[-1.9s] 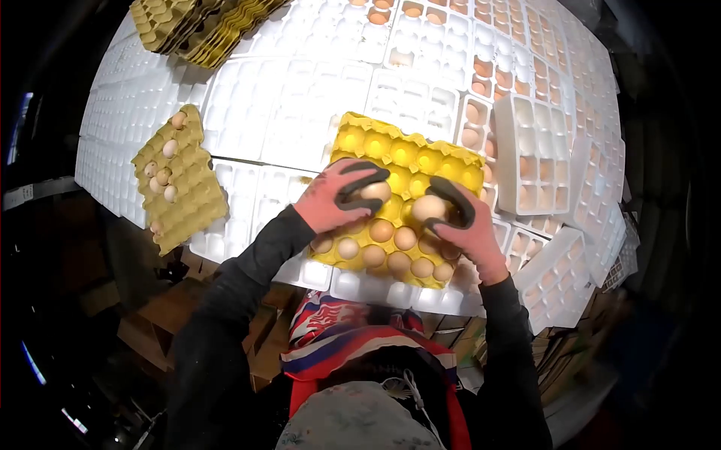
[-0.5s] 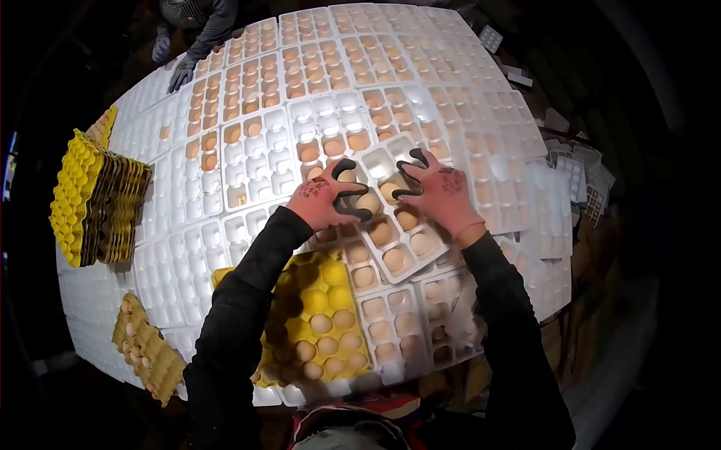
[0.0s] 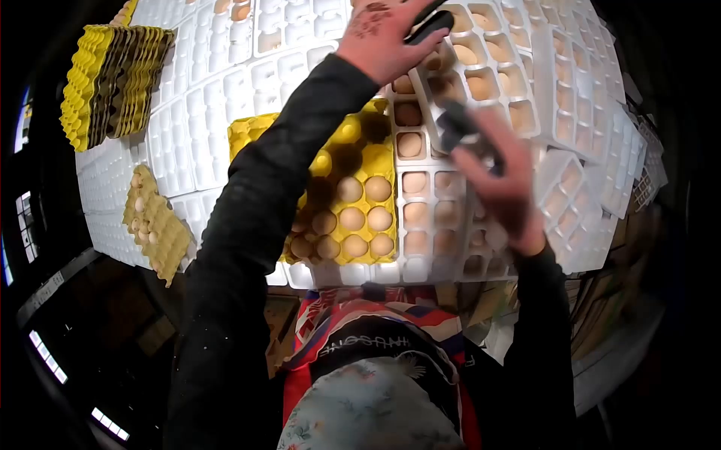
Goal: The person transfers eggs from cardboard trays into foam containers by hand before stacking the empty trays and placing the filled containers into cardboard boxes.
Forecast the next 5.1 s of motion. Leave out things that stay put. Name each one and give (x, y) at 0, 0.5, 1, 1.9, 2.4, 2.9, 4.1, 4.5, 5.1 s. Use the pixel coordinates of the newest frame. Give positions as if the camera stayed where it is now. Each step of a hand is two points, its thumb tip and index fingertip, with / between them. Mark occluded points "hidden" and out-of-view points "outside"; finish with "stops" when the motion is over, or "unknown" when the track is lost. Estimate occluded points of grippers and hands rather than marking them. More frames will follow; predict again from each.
white foam egg container: hidden hidden hidden hidden hidden hidden hidden (633, 166) (665, 186)
handful of brown eggs: hidden (316, 235) (315, 227) (632, 167) (648, 142) hidden hidden hidden hidden
handful of brown eggs: (364, 189) (364, 189) (382, 173) (601, 156) hidden hidden hidden hidden hidden
left hand: (440, 34)/outside (334, 214)/(338, 175) (313, 233)/(314, 212) (617, 186)/(629, 155) (646, 154)/(650, 144) (635, 168)/(644, 156) (645, 171)/(636, 154) (642, 170)/(633, 153) (644, 157)/(649, 137)
right hand: (453, 152)/(458, 112) (404, 233)/(399, 197) (349, 250)/(343, 224) (623, 192)/(636, 178) (643, 130)/(649, 120) (621, 213)/(624, 210) (604, 181)/(611, 182) (625, 198)/(624, 198) (661, 217)/(664, 215)

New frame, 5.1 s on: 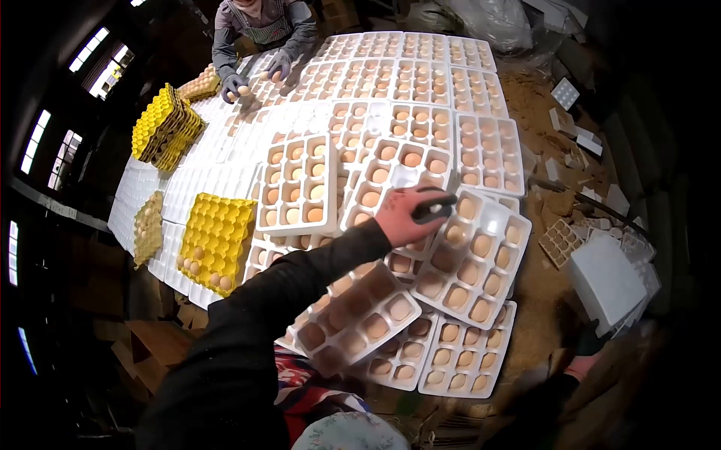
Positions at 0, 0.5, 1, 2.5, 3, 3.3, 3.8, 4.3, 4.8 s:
white foam egg container: (608, 279) (539, 244) (239, 247) (355, 297) (316, 302) (324, 290) (313, 284) stops
left hand: (442, 221)/(451, 195) (279, 195)/(278, 189) (202, 191)/(216, 197) (324, 224)/(335, 211) (319, 205)/(336, 197) (430, 174)/(442, 160) (238, 172)/(252, 160) (197, 259)/(203, 241) (180, 270)/(187, 254)
right hand: (603, 324)/(610, 320) (498, 351)/(516, 335) (226, 325)/(237, 314) (318, 377)/(343, 382) (287, 373)/(296, 368) (315, 358)/(323, 350) (314, 346)/(321, 333) (208, 286)/(207, 268) (209, 285)/(214, 265)

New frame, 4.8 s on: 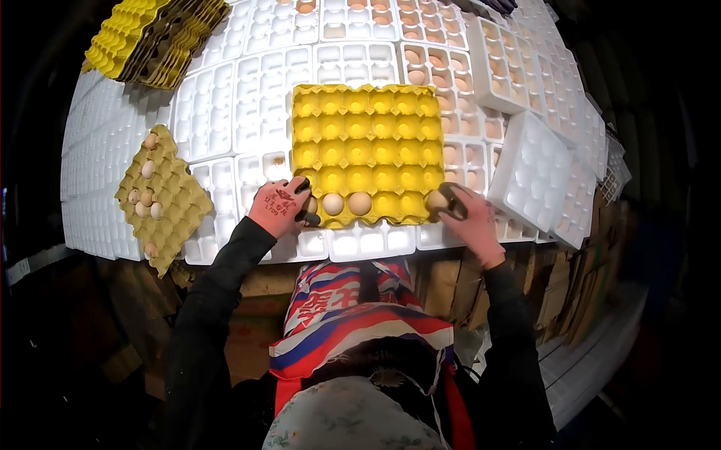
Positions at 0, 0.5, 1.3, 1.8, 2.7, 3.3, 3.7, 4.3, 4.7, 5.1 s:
bright yellow egg tray: (367, 154) (367, 154) (367, 154) (367, 154) (363, 148) (118, 18) (135, 16) stops
olive cardboard egg tray: hidden hidden hidden hidden hidden hidden hidden (218, 379) (218, 379) (218, 345)
handful of brown eggs: (310, 205) (340, 206) (539, 149) (561, 119) hidden hidden hidden hidden hidden hidden
handful of brown eggs: (437, 201) (370, 179) (605, 123) (582, 150) hidden hidden hidden hidden hidden hidden
left hand: (297, 225)/(306, 191) (313, 223)/(327, 194) (506, 162)/(496, 144) (548, 138)/(556, 122) (300, 175)/(286, 172) (93, 62)/(95, 70) (122, 28)/(124, 27) (369, 410)/(379, 401) (253, 419)/(251, 419) (214, 329)/(215, 325)
right hand: (444, 210)/(448, 178) (366, 207)/(370, 200) (598, 124)/(606, 119) (571, 151)/(574, 141) (447, 178)/(452, 164) outside (213, 237)/(219, 214) (284, 431)/(290, 433) (213, 390)/(212, 386) (215, 365)/(216, 363)

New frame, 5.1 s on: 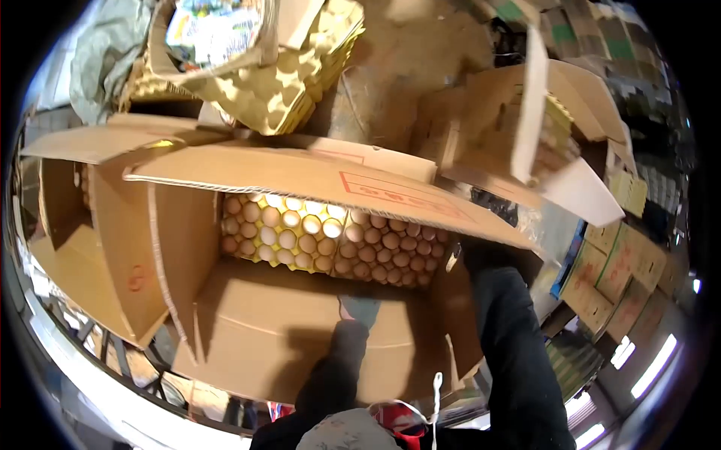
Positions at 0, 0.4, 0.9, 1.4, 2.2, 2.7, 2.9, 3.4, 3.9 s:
olive cardboard egg tray: (389, 247) (391, 236) (393, 277) (354, 388) outside (157, 435) stops
handful of brown eggs: hidden hidden hidden hidden (148, 444) (148, 444) (148, 444) outside outside
left hand: (364, 284)/(369, 273) (358, 295)/(363, 282) (346, 306)/(355, 284) (261, 394)/(268, 362) outside outside outside outside outside
right hand: (437, 206)/(439, 196) (450, 213)/(452, 203) (436, 225)/(431, 212) (473, 387)/(423, 334) unknown

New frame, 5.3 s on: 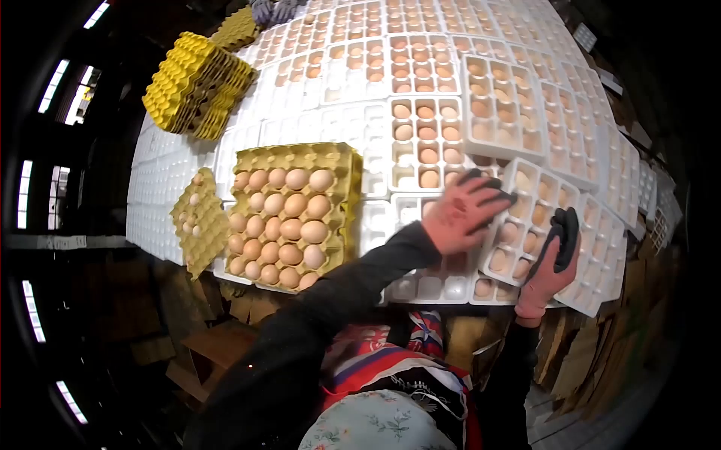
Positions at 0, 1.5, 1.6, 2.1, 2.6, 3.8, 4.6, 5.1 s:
handful of brown eggs: hidden (235, 221) (222, 219) (236, 181) (262, 102) hidden hidden hidden
handful of brown eggs: (309, 179) (250, 180) (238, 163) (241, 178) (318, 92) hidden hidden hidden
handful of brown eggs: hidden hidden hidden hidden hidden hidden (252, 225) (268, 213)
handful of brown eggs: hidden hidden hidden hidden (284, 193) (286, 196) (260, 222) (341, 117)
left hand: (476, 229)/(502, 201) (238, 230)/(230, 225) (220, 225)/(223, 217) (243, 205)/(242, 195) (253, 110)/(267, 99) (280, 211)/(289, 174) (250, 239)/(253, 212) (262, 226)/(269, 216)
right hand: (550, 236)/(565, 214) (259, 184)/(257, 159) (241, 171)/(249, 152) (242, 181)/(251, 163) (317, 89)/(321, 95) (309, 217)/(305, 190) (279, 234)/(284, 220) (354, 110)/(355, 114)

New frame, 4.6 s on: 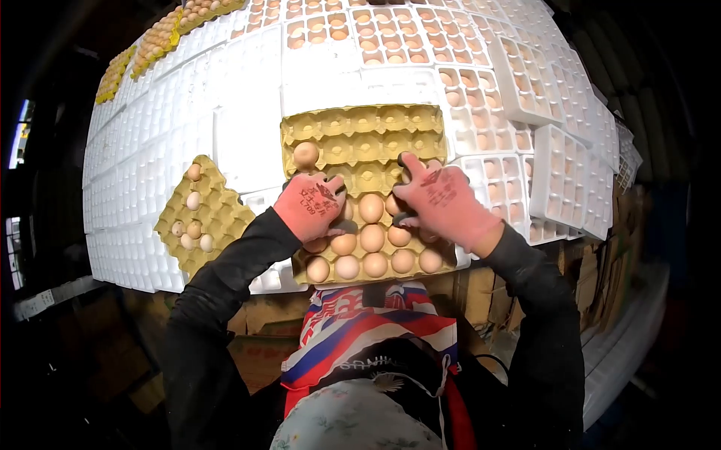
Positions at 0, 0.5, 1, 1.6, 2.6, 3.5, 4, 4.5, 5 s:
handful of brown eggs: (338, 210) (365, 189) (383, 80) hidden hidden hidden hidden hidden hidden
handful of brown eggs: (403, 197) (456, 80) (426, 78) (425, 72) hidden hidden hidden hidden hidden
handful of brown eggs: hidden hidden hidden (423, 204) (373, 246) (515, 201) (478, 142) hidden hidden
handful of brown eggs: hidden hidden hidden (348, 203) (309, 238) (340, 259) (455, 166) (465, 127) hidden
left hand: (338, 230)/(338, 192) (363, 207)/(367, 193) (368, 102)/(379, 89) (397, 57)/(407, 40) (302, 260)/(312, 221) (340, 285)/(351, 258) (467, 197)/(471, 161) (462, 132)/(457, 127) (516, 179)/(525, 151)
right hand: (413, 210)/(413, 193) (460, 75)/(447, 78) (422, 68)/(423, 50) (454, 186)/(446, 157) (390, 255)/(388, 231) (510, 200)/(506, 187) (470, 147)/(466, 130) (530, 117)/(533, 101) (541, 184)/(542, 163)

